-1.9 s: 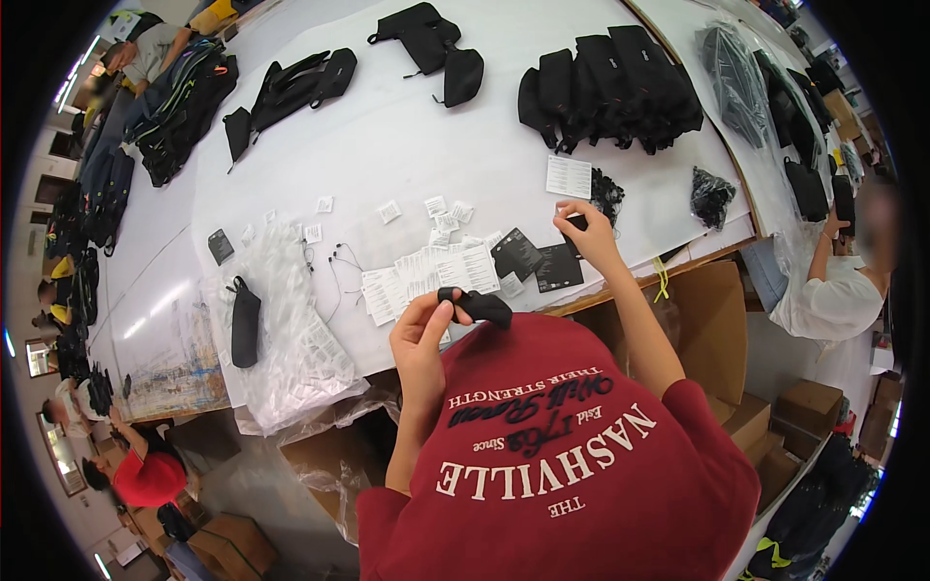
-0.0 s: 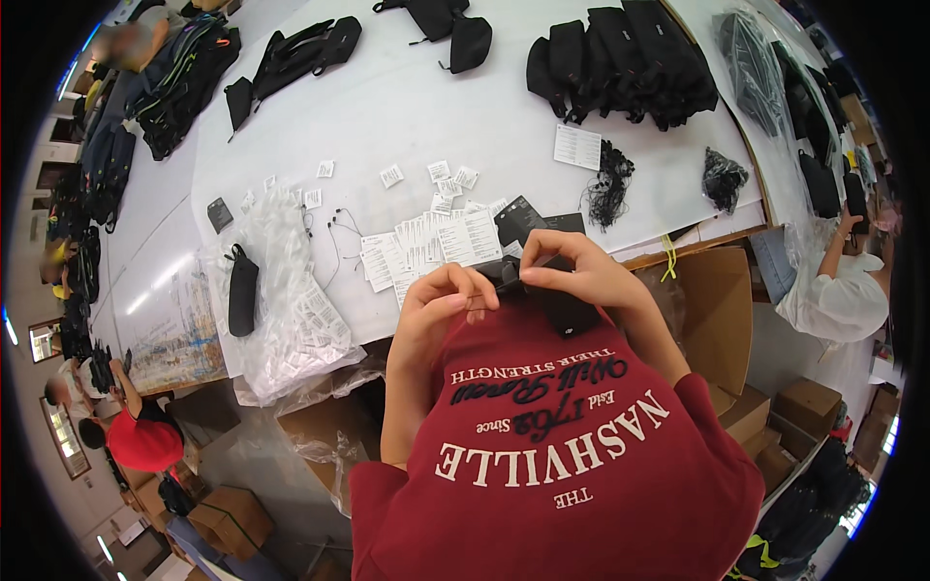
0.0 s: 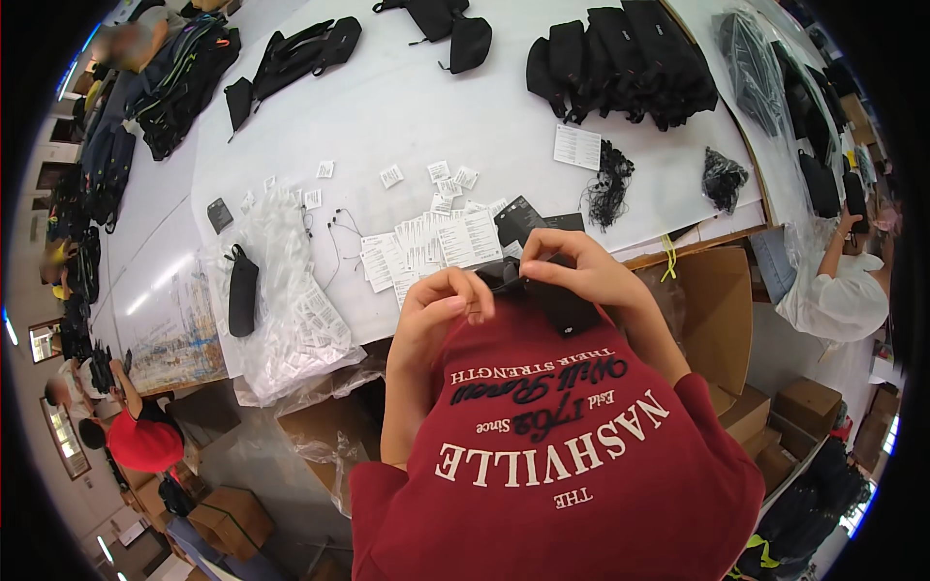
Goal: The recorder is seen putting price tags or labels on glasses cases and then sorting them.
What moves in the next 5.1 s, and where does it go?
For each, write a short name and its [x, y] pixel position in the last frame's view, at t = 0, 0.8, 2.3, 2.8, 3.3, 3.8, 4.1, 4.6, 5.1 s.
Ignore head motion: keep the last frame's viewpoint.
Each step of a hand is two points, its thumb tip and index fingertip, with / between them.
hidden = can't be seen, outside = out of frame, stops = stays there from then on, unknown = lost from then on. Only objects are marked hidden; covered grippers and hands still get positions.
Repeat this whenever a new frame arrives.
black zippered glasses case: [504, 277] [498, 276] [504, 263] [512, 286] [500, 279] [506, 292] [509, 263] [516, 263] [521, 248]
black and white hang tags on a string: [564, 306] [553, 316] [519, 295] [514, 308] [519, 308] [506, 325] [530, 324] [563, 287] [574, 293]
left hand: [464, 301]/[471, 304] [479, 300]/[477, 283] [493, 280]/[471, 237] [505, 281]/[480, 241] [511, 278]/[508, 251] [507, 291]/[505, 263] [507, 288]/[506, 271] [514, 287]/[511, 277] [503, 282]/[497, 276]
right hand: [526, 277]/[530, 277] [529, 299]/[515, 284] [507, 264]/[506, 242] [505, 278]/[507, 257] [514, 267]/[528, 234] [502, 272]/[512, 226] [544, 258]/[540, 207] [625, 216]/[618, 180] [559, 256]/[558, 221]

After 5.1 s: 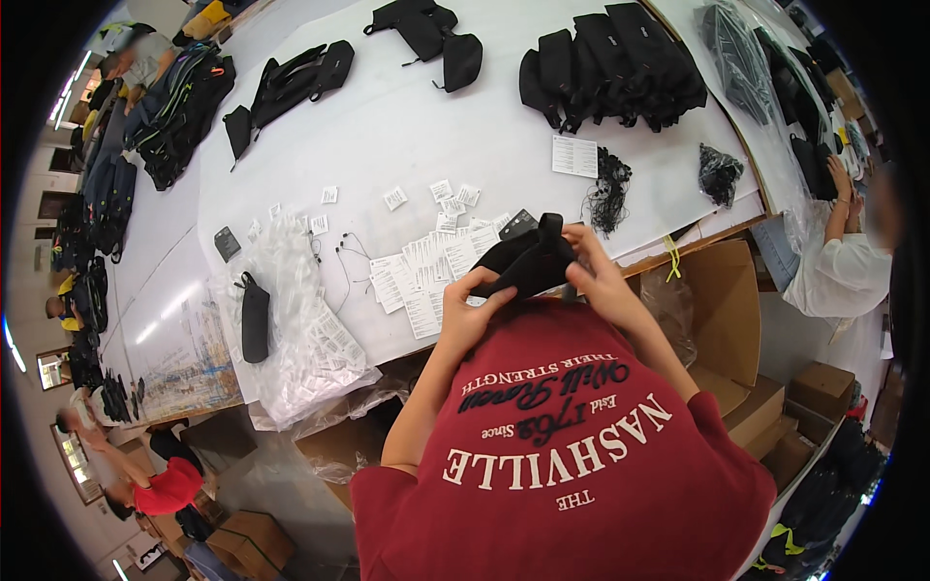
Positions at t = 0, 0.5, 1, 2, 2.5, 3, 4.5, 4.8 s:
black zippered glasses case: [526, 261] [511, 282] [477, 275] [498, 310] [505, 306] [509, 307] [506, 282] [500, 274]
black and white hang tags on a string: [581, 302] [591, 306] [599, 310] [574, 220] [542, 246] [537, 246] [502, 259] hidden
left hand: [511, 295]/[505, 289] [486, 298]/[486, 292] [462, 296]/[460, 290] [477, 352]/[478, 334] [487, 347]/[488, 330] [494, 349]/[492, 334] [502, 299]/[495, 285] [500, 295]/[498, 285]
right hand: [564, 266]/[560, 232] [575, 303]/[563, 268] [598, 340]/[568, 252] [573, 198]/[548, 201] [537, 233]/[519, 238] [534, 239]/[507, 237] [526, 264]/[528, 253] [525, 290]/[523, 275]

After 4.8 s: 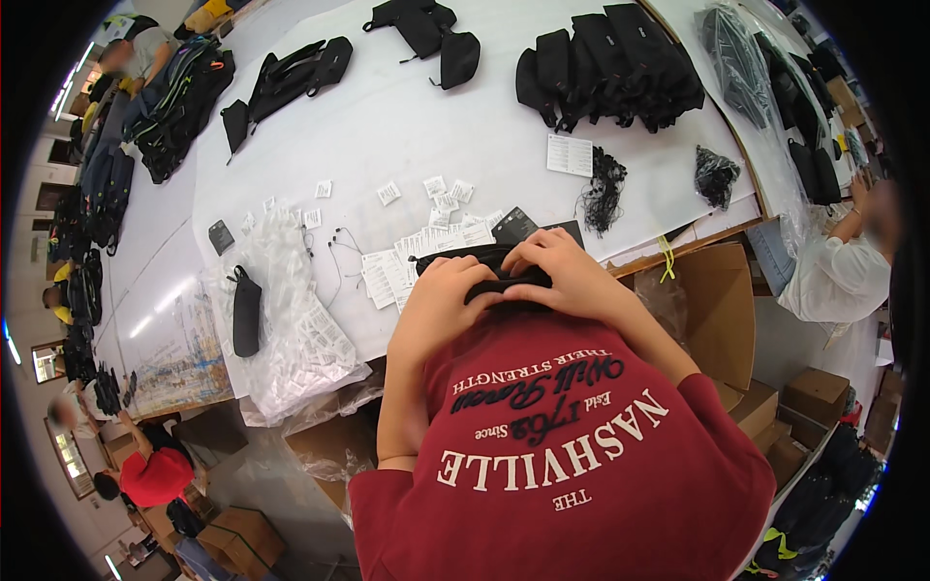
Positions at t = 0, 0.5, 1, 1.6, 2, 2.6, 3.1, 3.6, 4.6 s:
black zippered glasses case: [491, 272] [475, 276] [471, 281] [477, 244] [411, 257] [405, 259] [395, 269] [457, 256] [434, 246]
left hand: [491, 292]/[489, 282] [444, 225]/[425, 213] [442, 219]/[420, 216] [463, 246]/[433, 216] [416, 276]/[430, 234] [377, 273]/[397, 238] [363, 285]/[380, 251] [446, 260]/[445, 223] [423, 237]/[443, 216]
right hand: [516, 288]/[515, 272] [513, 296]/[503, 285] [510, 298]/[502, 289] [511, 266]/[502, 254] [495, 280]/[471, 265] [515, 257]/[523, 249] [517, 274]/[512, 279] [501, 189]/[468, 187] [463, 250]/[471, 242]

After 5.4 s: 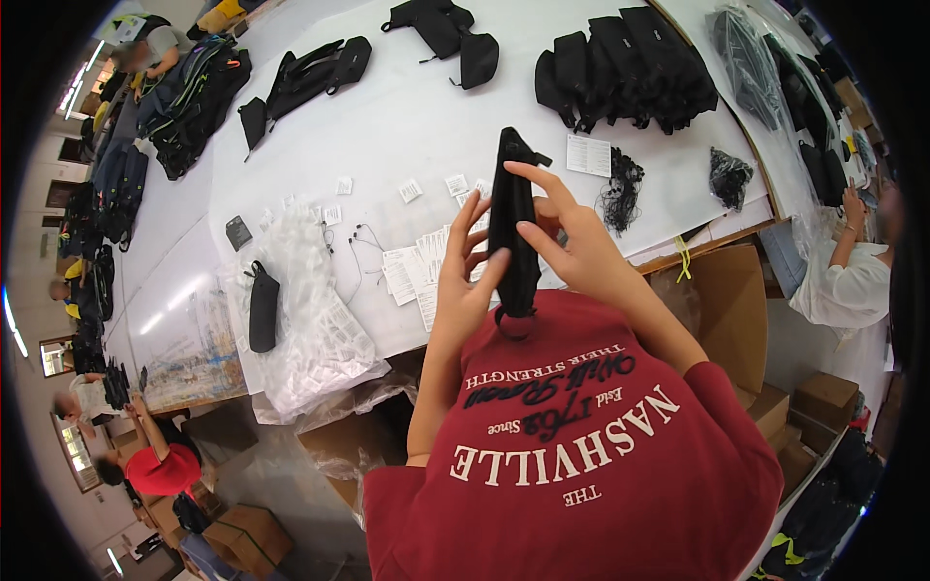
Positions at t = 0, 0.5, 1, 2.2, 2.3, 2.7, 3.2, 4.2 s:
black zippered glasses case: [513, 221] [522, 231] [491, 253] [446, 224] [456, 229] [487, 240] [588, 81] [574, 83]
left hand: [511, 261]/[474, 197] [486, 245]/[468, 203] [487, 260]/[493, 240] [429, 228]/[438, 214] [432, 233]/[445, 217] [445, 244]/[424, 216] [351, 249]/[352, 245] [402, 260]/[379, 259]
right hand: [526, 234]/[514, 172] [537, 235]/[533, 165] [527, 180]/[530, 159] [508, 271]/[495, 238] [510, 273]/[488, 231] [535, 237]/[523, 205] [605, 108]/[614, 104] [629, 152]/[633, 151]

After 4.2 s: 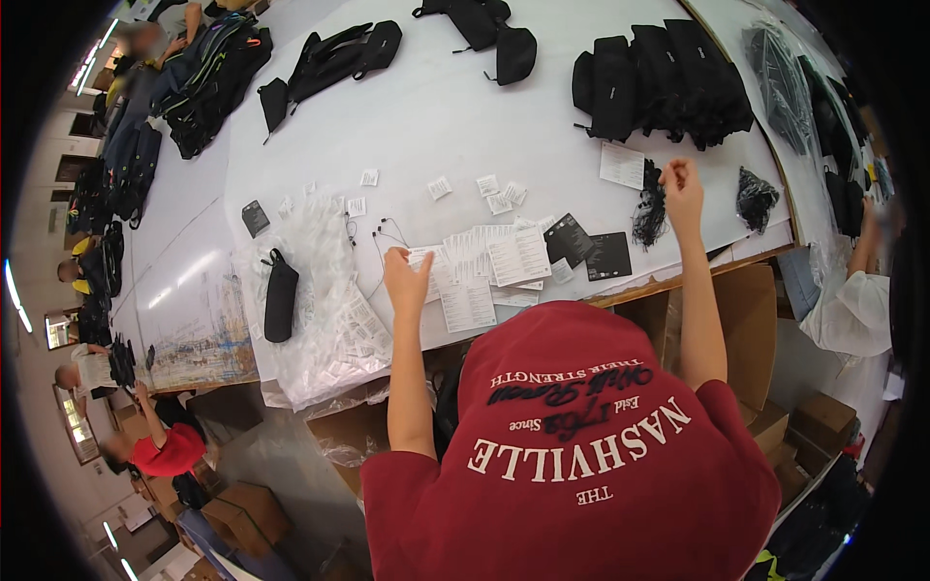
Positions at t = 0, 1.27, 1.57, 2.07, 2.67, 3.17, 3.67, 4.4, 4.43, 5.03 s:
black and white hang tags on a string: [421, 261] [490, 308] [495, 307] [509, 326] [538, 313] [528, 316] [532, 264] [505, 201] [508, 198] [500, 211]
black zippered glasses case: [516, 55] [516, 55] [516, 55] [516, 55] [516, 55] [516, 55] [516, 55] [541, 70] [544, 62] [499, 10]
black zippered glasses case: [475, 26] [475, 26] [475, 26] [475, 26] [475, 26] [475, 26] [475, 26] [475, 26] [475, 26] outside
left hand: [426, 257]/[402, 253] [501, 295]/[482, 286] [508, 300]/[500, 299] [495, 288]/[502, 290] outside outside [286, 437]/[214, 397] [530, 72]/[512, 68] [529, 67]/[512, 61] [487, 2]/outside
right hand: [664, 168]/[668, 167] [525, 291]/[517, 264] [520, 289]/[515, 262] [518, 298]/[519, 288] [518, 292]/[519, 295] [507, 300]/[510, 300] [509, 239]/[506, 248] [521, 182]/[522, 192] [520, 184]/[523, 194] [518, 200]/[519, 213]

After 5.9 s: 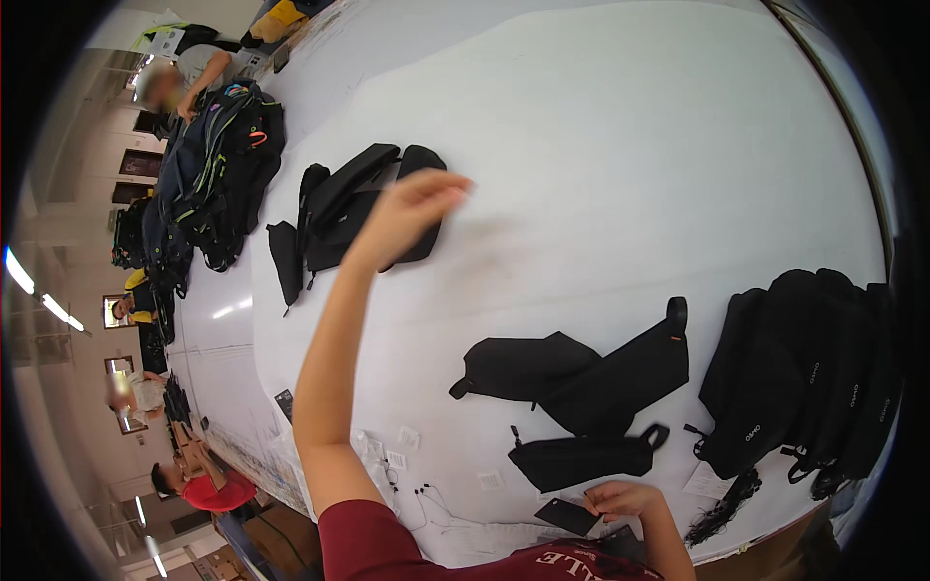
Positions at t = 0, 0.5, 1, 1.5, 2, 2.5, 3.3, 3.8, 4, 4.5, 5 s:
black and white hang tags on a string: [568, 516] [588, 521] [588, 512] [573, 514] outside outside [553, 577] [551, 578] outside outside outside
bunch of black glasses cases: [363, 203] [441, 282] [457, 324] stops
black zippered glasses case: [285, 260] [285, 260] [295, 254] [469, 419] [465, 385] [484, 428] [487, 422] [510, 528] [526, 556] [533, 565] outside
left hand: [445, 204]/[451, 189] [442, 299]/[438, 259] [296, 278]/[296, 273] [501, 415]/[505, 392] [518, 403]/[523, 397] [496, 448]/[496, 452] [501, 461]/[484, 454] [507, 539]/[499, 526] [516, 556]/[521, 545] [515, 565]/[516, 556] outside
right hand: [594, 512]/[590, 517] [620, 509]/[619, 518] [616, 504]/[614, 509] [604, 510]/[605, 511] outside outside [548, 576]/[548, 570] [543, 577]/[545, 570] [537, 576]/[541, 566] outside/[536, 569] outside

